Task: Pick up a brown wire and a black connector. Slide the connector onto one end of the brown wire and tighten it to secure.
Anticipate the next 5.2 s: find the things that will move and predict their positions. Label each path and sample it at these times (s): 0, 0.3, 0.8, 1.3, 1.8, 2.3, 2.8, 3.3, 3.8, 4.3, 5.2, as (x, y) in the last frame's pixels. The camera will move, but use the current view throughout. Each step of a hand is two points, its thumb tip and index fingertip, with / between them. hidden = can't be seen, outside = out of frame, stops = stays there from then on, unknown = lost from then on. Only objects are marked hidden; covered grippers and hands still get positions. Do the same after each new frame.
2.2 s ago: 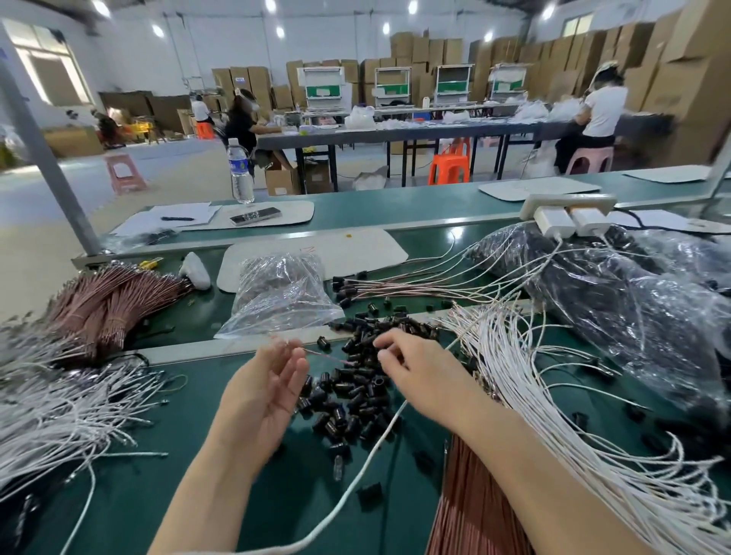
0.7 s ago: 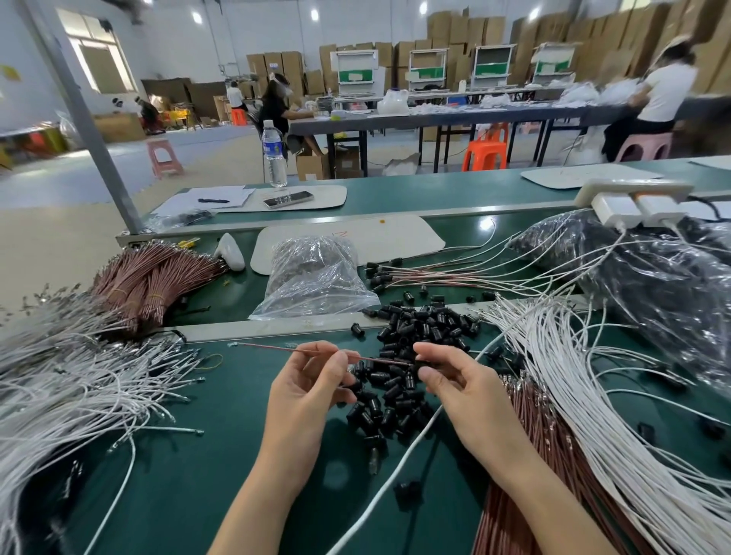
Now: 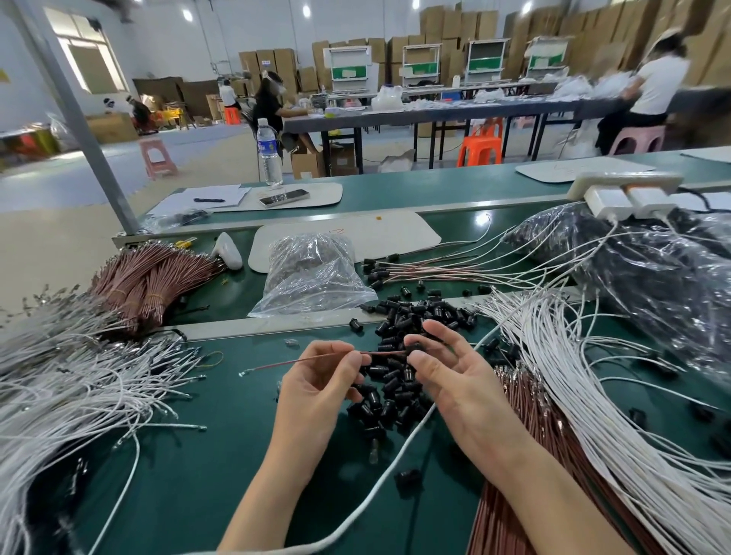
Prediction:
brown wire: (326, 356) (358, 363) (413, 346) (553, 305) (713, 340) outside (583, 304) (558, 313) (507, 315) (467, 317) (466, 339)
black connector: (413, 352) (402, 353) (403, 351) (484, 318) (601, 325) (611, 321) (491, 323) (474, 331) (457, 335) (445, 342) (406, 370)
white wire: hidden hidden hidden hidden hidden (536, 278) (301, 379) (279, 395) (300, 384) (319, 384) (309, 389)
left hand: (357, 359)/(355, 356) (392, 363)/(388, 361) (385, 361)/(391, 352) (405, 343)/(406, 340) (510, 342)/(506, 351) (518, 248)/(519, 254) (244, 316)/(244, 326) (378, 376)/(372, 355) (397, 380)/(401, 373) (402, 385)/(408, 380) (391, 377)/(394, 371)
right hand: (415, 358)/(419, 323) (408, 363)/(407, 339) (409, 359)/(408, 334) (481, 325)/(479, 301) (592, 319)/(601, 306) (599, 318)/(609, 300) (477, 326)/(478, 307) (472, 336)/(469, 315) (463, 333)/(449, 320) (451, 337)/(430, 323) (415, 360)/(402, 350)

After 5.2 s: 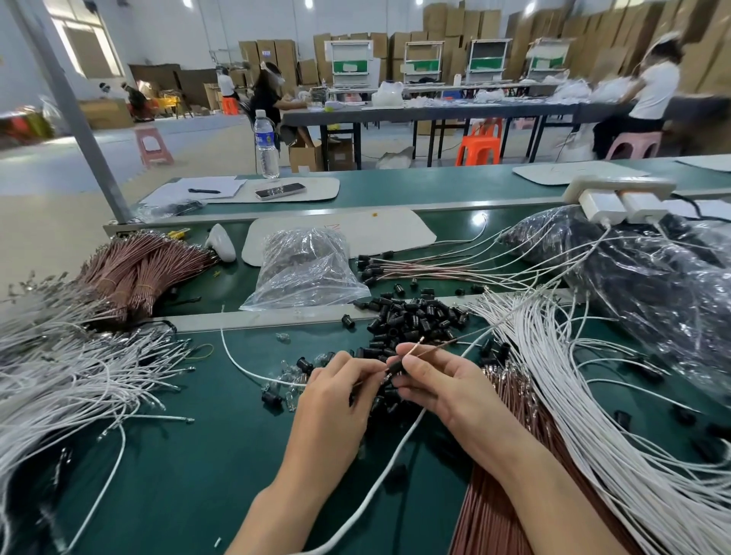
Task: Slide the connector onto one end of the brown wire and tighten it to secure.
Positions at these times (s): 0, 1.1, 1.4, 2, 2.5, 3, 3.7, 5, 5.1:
brown wire: (457, 339) (426, 336) (371, 305) (464, 342) (483, 342) (475, 340) (466, 343) stops
black connector: (396, 367) (346, 349) (302, 333) (386, 358) (414, 343) (400, 353) (390, 368) (416, 357) (415, 357)
white wire: (299, 385) (436, 325) (445, 317) (456, 349) (457, 338) (459, 340) (455, 343) (468, 341) (468, 341)
left hand: (381, 374)/(385, 368) (344, 357)/(346, 338) (301, 340)/(303, 322) (379, 366)/(379, 342) (380, 370)/(383, 369) (365, 361)/(372, 369) (364, 361)/(365, 388) (378, 370)/(384, 375) (376, 370)/(383, 380)
right hand: (406, 359)/(393, 348) (529, 306)/(520, 307) (601, 305)/(585, 305) (406, 348)/(391, 338) (430, 335)/(419, 325) (415, 344)/(401, 334) (399, 353)/(389, 348) (390, 368)/(390, 339) (388, 370)/(391, 336)

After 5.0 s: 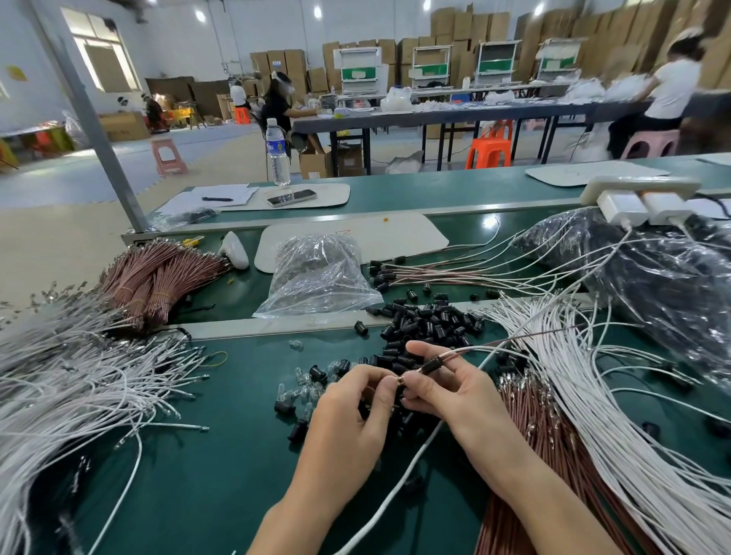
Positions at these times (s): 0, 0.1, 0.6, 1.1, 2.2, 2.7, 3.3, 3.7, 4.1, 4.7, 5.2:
brown wire: (485, 344) (485, 345) (483, 343) (488, 345) (484, 344) (480, 344) (500, 341) (501, 347) (494, 345) (496, 342) (495, 350)
black connector: (432, 365) (431, 366) (425, 367) (436, 362) (435, 364) (432, 362) (454, 352) (454, 356) (451, 357) (450, 357) (445, 364)
white wire: (485, 349) (485, 348) (483, 346) (488, 344) (487, 346) (486, 344) (499, 338) (501, 345) (497, 344) (498, 341) (495, 348)
small black cap with clear tip: hidden hidden hidden hidden hidden hidden (333, 372) (345, 361) (403, 371) (409, 375) (409, 379)
left hand: (393, 379)/(399, 384) (391, 379)/(398, 388) (386, 379)/(391, 397) (392, 377)/(397, 376) (396, 380)/(402, 390) (395, 378)/(398, 387) (330, 377)/(336, 355) (352, 369)/(352, 362) (401, 376)/(403, 358) (404, 379)/(407, 368) (407, 380)/(410, 368)
right hand: (404, 377)/(405, 347) (403, 378)/(405, 343) (396, 380)/(399, 346) (409, 370)/(408, 339) (406, 376)/(405, 339) (400, 376)/(405, 332) (424, 368)/(428, 328) (425, 366)/(424, 331) (422, 367)/(419, 333) (421, 367)/(420, 333) (416, 370)/(419, 356)

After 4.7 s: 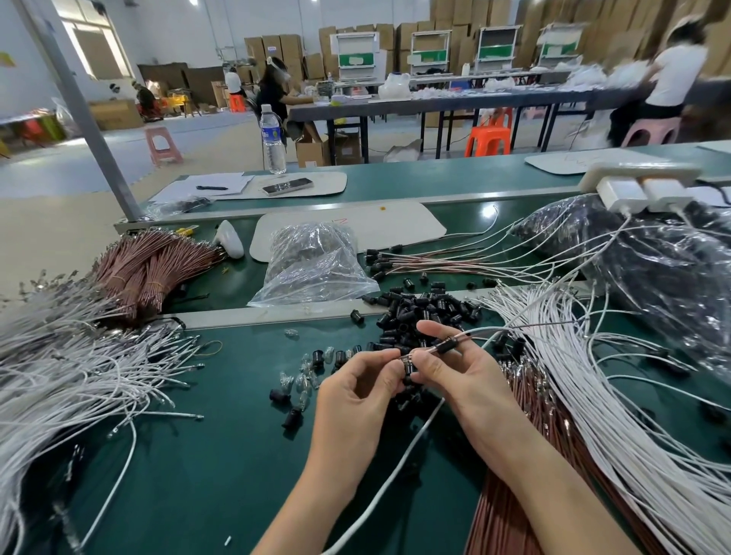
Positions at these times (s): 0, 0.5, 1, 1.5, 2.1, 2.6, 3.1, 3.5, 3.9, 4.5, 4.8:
brown wire: (491, 330) (490, 337) (488, 346) (484, 347) (479, 341) (472, 342) (474, 358) (486, 352) (486, 350) (478, 352) (475, 349)
black connector: (445, 344) (440, 352) (436, 358) (435, 357) (421, 347) (410, 352) (398, 365) (391, 361) (381, 367) (373, 364) (370, 362)
white wire: (493, 328) (490, 336) (488, 344) (484, 344) (477, 332) (470, 328) (469, 332) (478, 346) (475, 359) (467, 361) (465, 363)
small black cap with clear tip: (404, 363) (404, 367) (403, 367) (401, 364) (385, 359) (387, 360) (386, 367) (381, 364) hidden hidden hidden
left hand: (399, 367)/(402, 356) (402, 368)/(405, 356) (398, 378)/(405, 365) (402, 374)/(403, 364) (388, 364)/(389, 355) (388, 366)/(390, 357) (392, 375)/(395, 359) (400, 367)/(395, 352) (395, 363)/(388, 362) (383, 355)/(374, 385) (381, 357)/(378, 387)
right hand: (415, 355)/(415, 321) (411, 358)/(414, 344) (412, 369)/(414, 356) (409, 363)/(408, 352) (432, 335)/(407, 336) (417, 352)/(401, 340) (409, 364)/(393, 354) (408, 356)/(404, 348) (412, 357)/(408, 357) (411, 359)/(402, 356) (409, 360)/(401, 359)

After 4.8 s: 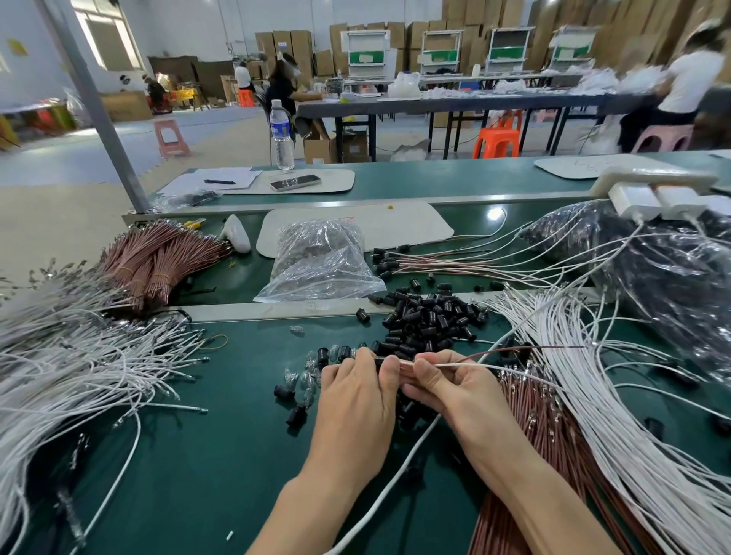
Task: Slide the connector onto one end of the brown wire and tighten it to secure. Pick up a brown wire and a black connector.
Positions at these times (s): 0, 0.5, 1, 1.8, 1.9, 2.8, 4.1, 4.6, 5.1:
brown wire: (485, 351) (453, 345) (419, 199) (455, 264) (455, 264) hidden hidden hidden hidden
black connector: (378, 360) (346, 341) (315, 211) hidden hidden hidden hidden hidden hidden
white wire: (474, 365) (459, 346) (514, 193) (492, 256) (492, 256) hidden hidden hidden hidden
brown wire: hidden hidden hidden hidden (525, 406) (401, 299) (359, 309) (357, 315) (351, 334)
black connector: hidden hidden hidden hidden hidden (471, 312) (461, 311) (449, 317) (445, 313)
left hand: (390, 356)/(385, 386) (366, 338)/(373, 342) (330, 206)/(336, 216) (505, 375)/(470, 387) (526, 398)/(479, 399) (319, 278)/(337, 282) (294, 324)/(311, 317) (300, 324)/(316, 320) (289, 329)/(311, 329)
right hand: (417, 360)/(409, 359) (436, 342)/(423, 337) (501, 187)/(483, 192) (526, 259)/(511, 250) (529, 266)/(515, 256) (473, 311)/(468, 311) (468, 319)/(459, 307) (454, 326)/(450, 309) (452, 324)/(441, 301)

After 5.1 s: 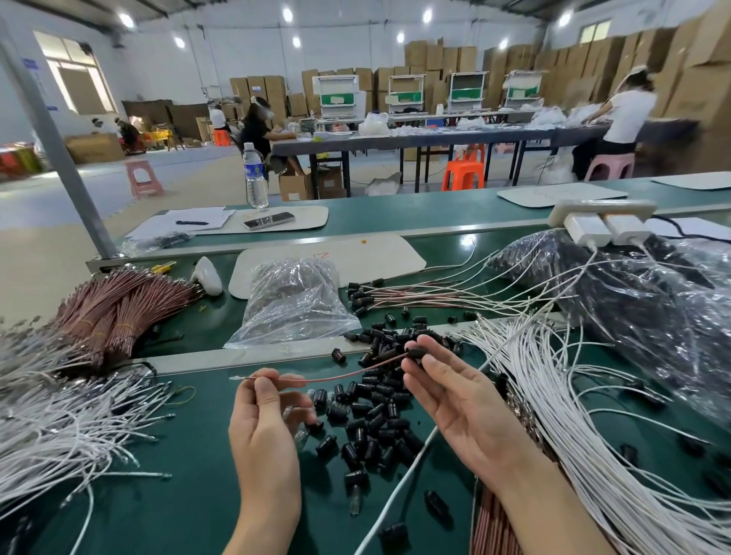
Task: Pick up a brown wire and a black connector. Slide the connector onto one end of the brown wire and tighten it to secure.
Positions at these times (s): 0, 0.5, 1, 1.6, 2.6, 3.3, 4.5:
brown wire: (323, 380) (319, 374) (324, 364) (363, 378) (581, 303) (657, 297) (497, 343)
black connector: (417, 352) (413, 355) (397, 363) (380, 375) (593, 318) (654, 301) (468, 345)
white wire: hidden hidden hidden hidden (532, 372) (496, 309) (309, 403)
left hand: (258, 380)/(280, 378) (252, 370)/(276, 372) (315, 366)/(321, 363) (344, 379)/(354, 374) (526, 371)/(515, 391) (480, 258)/(484, 279) (367, 394)/(369, 394)
right hand: (424, 363)/(412, 340) (421, 362)/(407, 338) (406, 372)/(395, 343) (391, 378)/(378, 356) (599, 328)/(584, 315) (646, 305)/(631, 285) (476, 344)/(457, 335)

